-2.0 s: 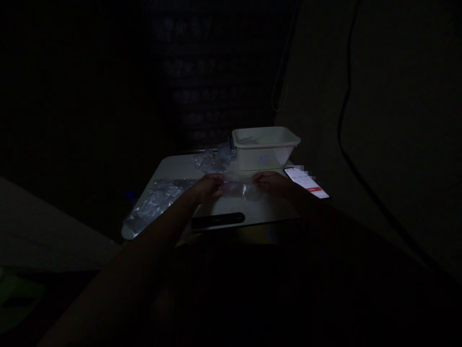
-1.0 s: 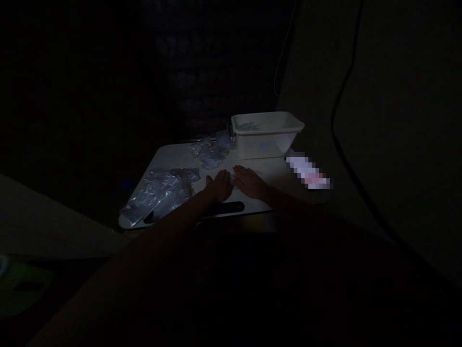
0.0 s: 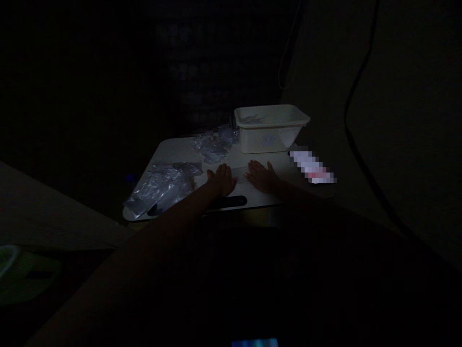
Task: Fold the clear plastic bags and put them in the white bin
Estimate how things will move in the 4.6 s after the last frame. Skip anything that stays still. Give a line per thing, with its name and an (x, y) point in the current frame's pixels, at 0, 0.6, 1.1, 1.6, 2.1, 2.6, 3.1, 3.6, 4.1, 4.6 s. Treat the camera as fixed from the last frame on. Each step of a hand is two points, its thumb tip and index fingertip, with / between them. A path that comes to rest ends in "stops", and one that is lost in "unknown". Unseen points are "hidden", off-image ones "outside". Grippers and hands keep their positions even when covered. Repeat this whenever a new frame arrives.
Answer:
clear plastic bag: (240, 175) (245, 175) (245, 178) (240, 179) (235, 169) (235, 163) (235, 164) (236, 166) (238, 172) (232, 180)
right hand: (245, 176)/(246, 166) (256, 173)/(257, 163) (255, 167)/(255, 167) (246, 170)/(247, 170) (239, 157)/(236, 144) (240, 162)/(241, 160) (241, 161)/(243, 159) (246, 163)/(243, 157) (254, 159)/(247, 154) (227, 175)/(227, 167)

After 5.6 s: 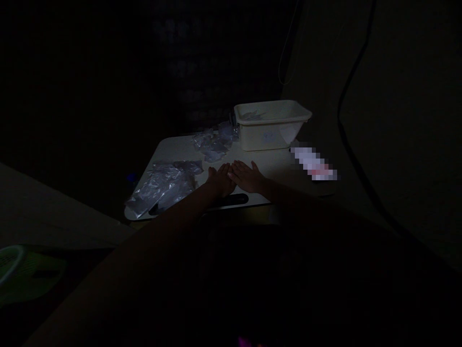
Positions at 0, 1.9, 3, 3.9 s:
clear plastic bag: (231, 179) (236, 161) (249, 123) (251, 135)
left hand: (236, 179)/(233, 166) (229, 158)/(225, 164) (243, 113)/(240, 121) (250, 150)/(246, 139)
right hand: (229, 175)/(230, 166) (239, 159)/(242, 161) (255, 116)/(260, 111) (296, 110)/(294, 113)

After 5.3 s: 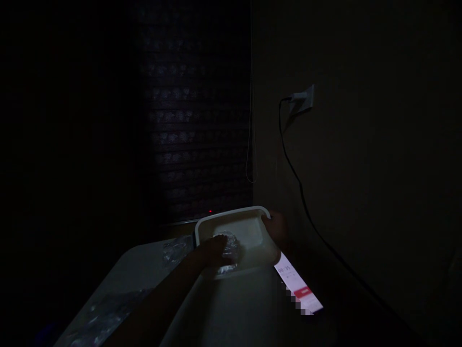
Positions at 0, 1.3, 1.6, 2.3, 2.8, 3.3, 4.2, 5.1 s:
clear plastic bag: (228, 250) (223, 226) stops
white plastic bin: (238, 242) (239, 232) stops
clear plastic bag: hidden hidden hidden hidden hidden (135, 330) (199, 285) (207, 261)
left hand: (231, 263)/(227, 239) (207, 233)/(211, 232) (198, 233)/(202, 229) (171, 288)/(173, 287) (164, 303)/(163, 298) (156, 306)/(155, 293) (199, 275)/(207, 262) (189, 277)/(189, 270)

